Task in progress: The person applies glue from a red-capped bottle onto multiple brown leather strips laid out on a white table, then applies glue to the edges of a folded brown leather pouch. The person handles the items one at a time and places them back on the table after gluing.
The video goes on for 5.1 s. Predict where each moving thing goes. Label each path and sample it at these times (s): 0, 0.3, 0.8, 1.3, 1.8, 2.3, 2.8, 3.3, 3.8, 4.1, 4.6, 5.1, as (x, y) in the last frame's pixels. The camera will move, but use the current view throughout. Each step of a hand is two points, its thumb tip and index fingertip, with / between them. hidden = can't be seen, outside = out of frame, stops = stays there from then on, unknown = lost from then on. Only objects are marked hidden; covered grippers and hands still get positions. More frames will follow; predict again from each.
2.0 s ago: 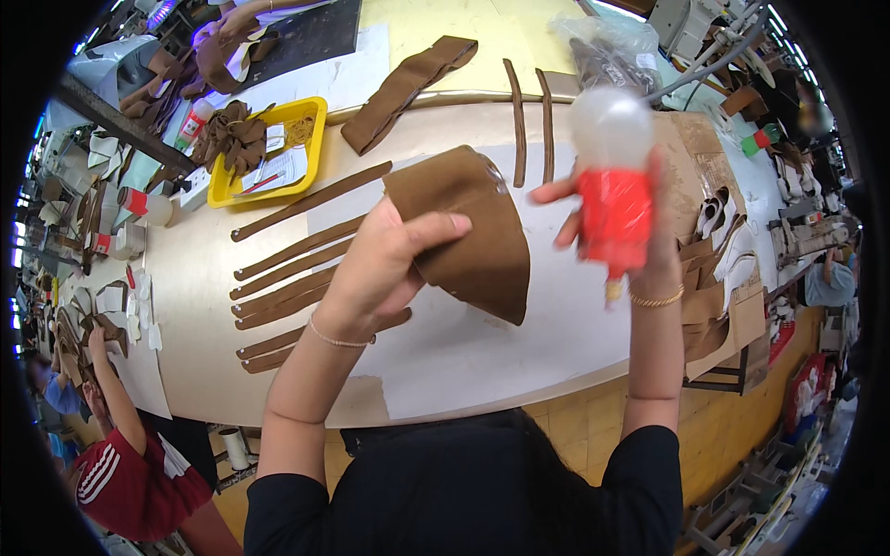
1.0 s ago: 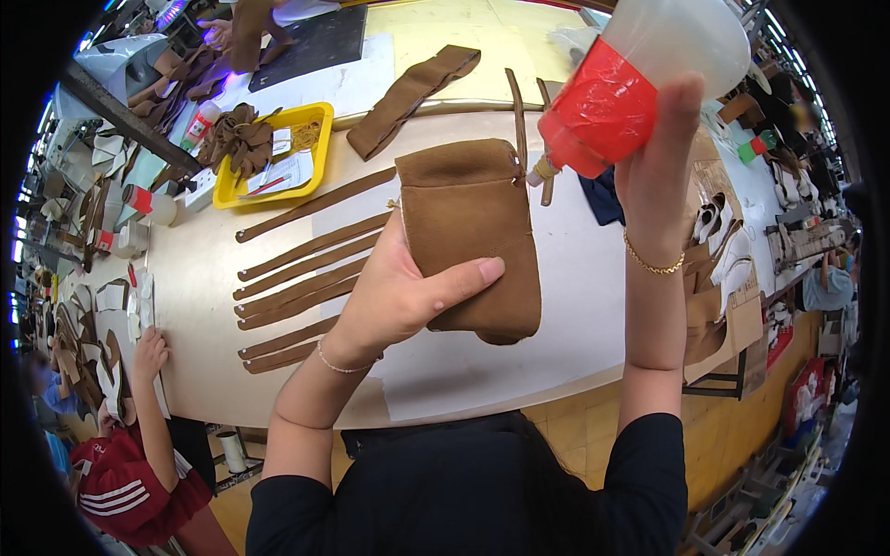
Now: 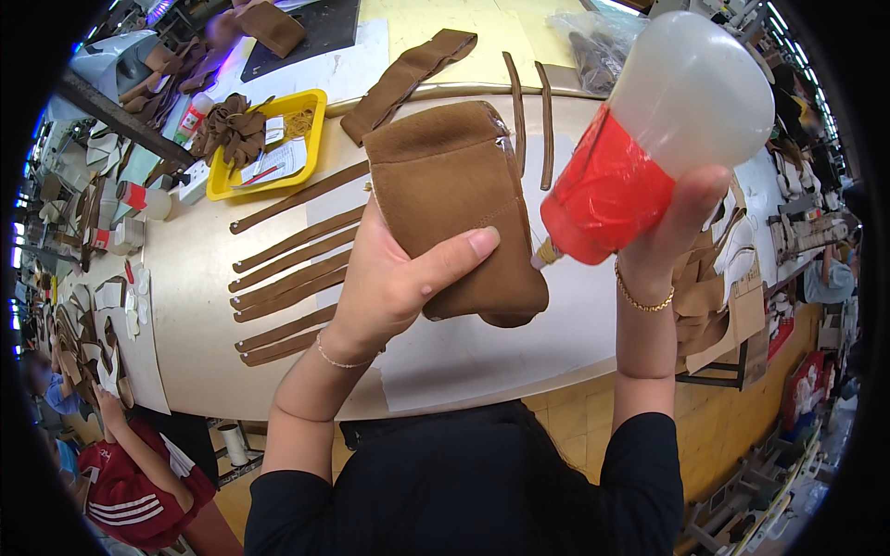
red-capped glue bottle: (651, 146) (650, 174) (589, 189) (622, 162) (621, 24) (613, 52) (647, 127) (660, 173) (660, 189) (539, 187) (603, 114) outside
wide brown leather pouch piece: (456, 211) (448, 199) (469, 176) (459, 174) (477, 237) (473, 233) (470, 225) (466, 218) (465, 171) (486, 87) (369, 200) (380, 48)
left hand: (496, 234)/(470, 165) (468, 204)/(453, 146) (427, 133)/(477, 132) (494, 212)/(478, 142) (502, 303)/(497, 201) (505, 302)/(493, 199) (508, 286)/(494, 198) (508, 273)/(487, 185) (460, 164)/(464, 118) (261, 23)/outside (202, 266)/(217, 233) (280, 113)/(279, 123)
right hand: (699, 174)/(650, 93) (722, 164)/(590, 136) (643, 151)/(547, 176) (678, 133)/(586, 140) outside (685, 40)/(604, 3) (723, 136)/(652, 52) (724, 203)/(653, 115) (697, 184)/(620, 155) (585, 166)/(506, 161) (642, 106)/(583, 99) outside

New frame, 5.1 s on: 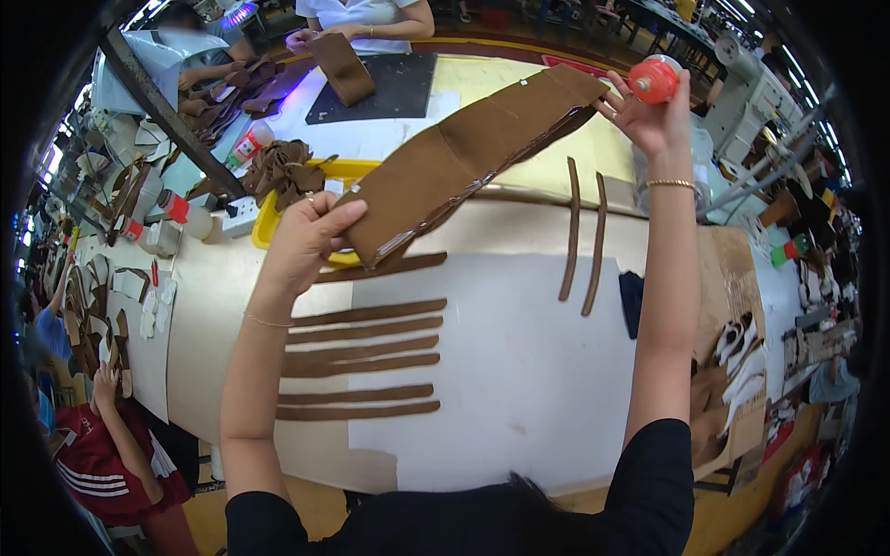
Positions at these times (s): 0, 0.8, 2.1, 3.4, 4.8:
red-capped glue bottle: (655, 79) (543, 96) (599, 87) (627, 359) (673, 368)
wide brown leather pouch piece: (466, 156) (462, 174) (460, 163) (467, 163) (467, 163)
left hand: (354, 202)/(349, 210) (411, 197)/(404, 183) (411, 193)/(404, 182) (241, 364)/(241, 368) (231, 351)/(231, 363)
right hand: (687, 75)/(627, 68) (556, 78)/(539, 103) (618, 81)/(586, 83) (654, 356)/(621, 343) (623, 464)/(601, 446)

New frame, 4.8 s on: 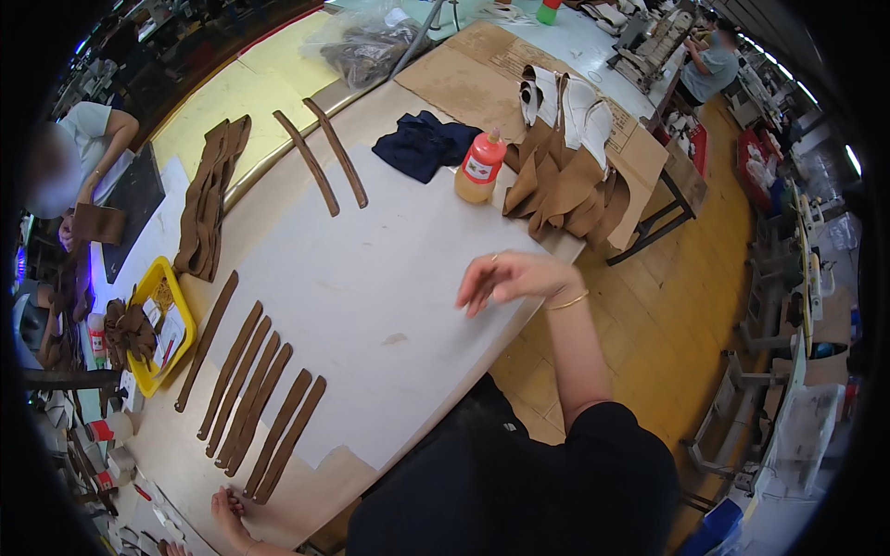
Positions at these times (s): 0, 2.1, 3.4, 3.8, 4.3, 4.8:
left hand: (218, 485)/(227, 494) (228, 503)/(233, 504) (221, 487)/(229, 485) (222, 486)/(231, 492) (216, 435)/(213, 445) (190, 439)/(189, 439)
right hand: (497, 286)/(470, 289) (595, 149)/(598, 152) (596, 128)/(610, 133) (595, 129)/(608, 133) (601, 143)/(611, 142) (461, 194)/(459, 173)

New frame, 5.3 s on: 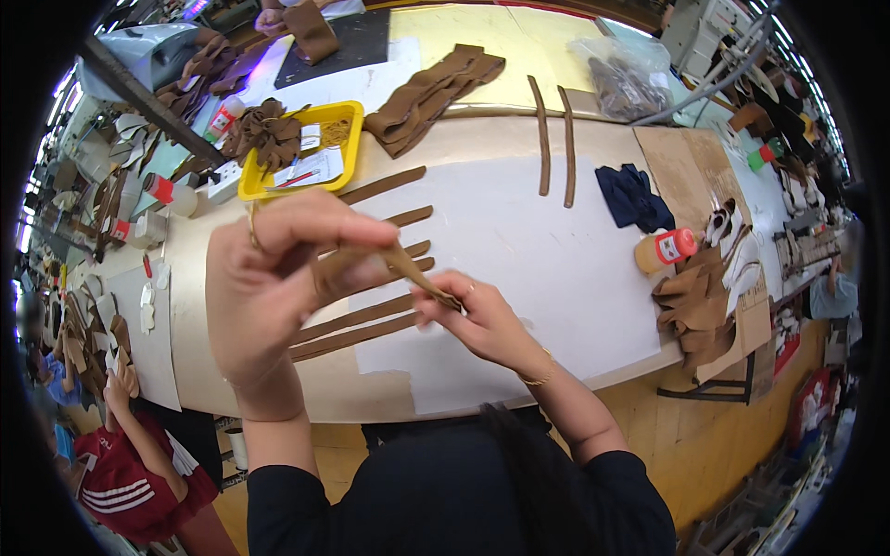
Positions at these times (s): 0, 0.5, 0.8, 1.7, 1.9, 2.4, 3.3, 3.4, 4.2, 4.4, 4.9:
red-capped glue bottle: (665, 250) (665, 250) (665, 250) (665, 250) (665, 250) (670, 251) (497, 134) (491, 135) (506, 134) (499, 137) (507, 138)
narrow brown leather strip: (414, 274) (478, 294) (483, 296) (507, 276) stops
narrow brown leather strip: (414, 277) (477, 296) (481, 299) stops
left hand: (378, 271)/(383, 232) (458, 193)/(455, 191) (469, 202)/(468, 196) (480, 188)/(472, 182) (478, 192)/(471, 174) (492, 241)/(483, 201) (496, 240)/(483, 204) (496, 240)/(483, 204) (494, 234)/(483, 202) (490, 231)/(483, 202) (487, 231)/(482, 203)
right hand: (430, 312)/(421, 286) (535, 368)/(538, 374) (669, 277)/(622, 259) (525, 362)/(515, 374) (569, 344)/(563, 366) (686, 269)/(658, 225) (474, 150)/(492, 135) (468, 153)/(485, 136) (485, 147)/(499, 133) (477, 150)/(492, 136) (488, 145)/(501, 138)

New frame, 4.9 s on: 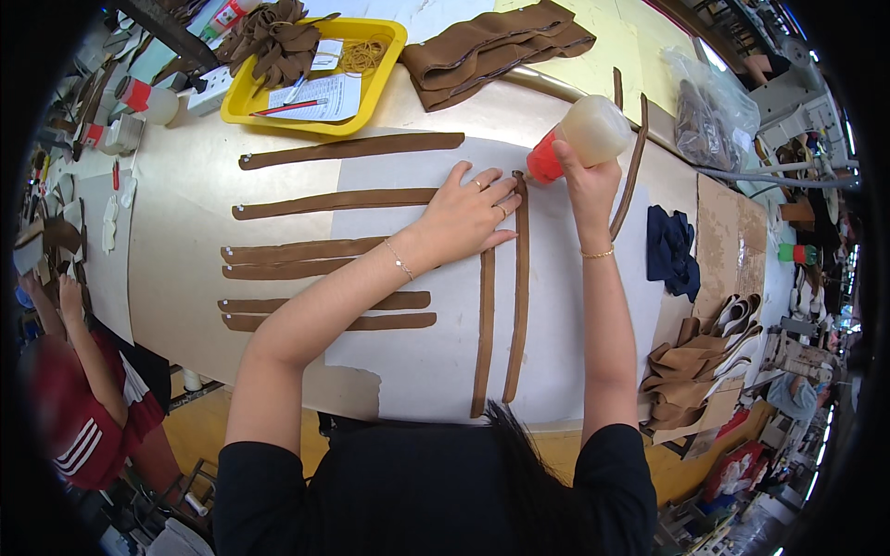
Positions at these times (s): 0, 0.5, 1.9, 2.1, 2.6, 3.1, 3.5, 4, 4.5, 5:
red-capped glue bottle: (577, 140) (574, 142) (571, 232) (571, 251) (568, 298) (564, 346) (560, 379) (634, 385) (634, 244) (526, 133)
left hand: (510, 234)/(515, 199) (508, 233)/(513, 198) (512, 235)/(510, 196) (513, 237)/(511, 193) (515, 235)/(510, 189) (515, 231)/(510, 186) (517, 228)/(510, 180) (510, 204)/(510, 171) (467, 242)/(479, 218) (475, 243)/(480, 208)
right hand: (553, 142)/(567, 133) (548, 143)/(565, 135) (544, 240)/(560, 222) (544, 261)/(558, 241) (544, 309)/(558, 282) (542, 359)/(556, 325) (541, 393)/(565, 352) (670, 401)/(630, 357) (660, 259)/(627, 211) (490, 144)/(515, 127)

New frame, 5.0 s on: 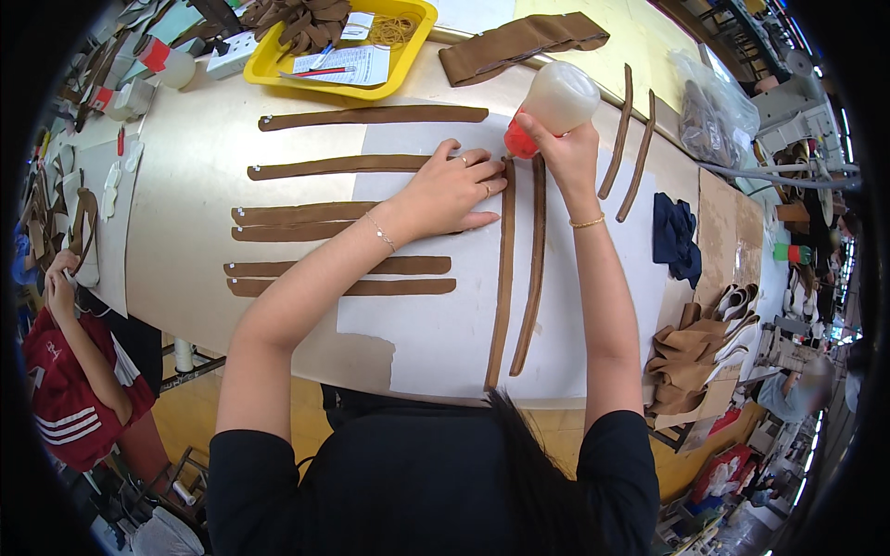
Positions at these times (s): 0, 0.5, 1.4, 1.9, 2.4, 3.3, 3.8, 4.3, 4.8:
red-capped glue bottle: (551, 110) (552, 114) (558, 166) (574, 196) (562, 193) (556, 211) (553, 239) (545, 262) (540, 308)
left hand: (494, 214)/(500, 181) (494, 214)/(501, 181) (494, 214)/(499, 181) (495, 208)/(500, 178) (488, 250)/(499, 234) (480, 367)/(492, 345) (475, 373)/(492, 354) (471, 378)/(484, 360) (468, 379)/(484, 362)
right hand: (518, 117)/(539, 106) (519, 125)/(540, 112) (528, 174)/(548, 158) (563, 195)/(564, 180) (538, 197)/(552, 180) (533, 216)/(546, 198) (528, 246)/(538, 229) (520, 274)/(529, 255) (511, 326)/(524, 301)

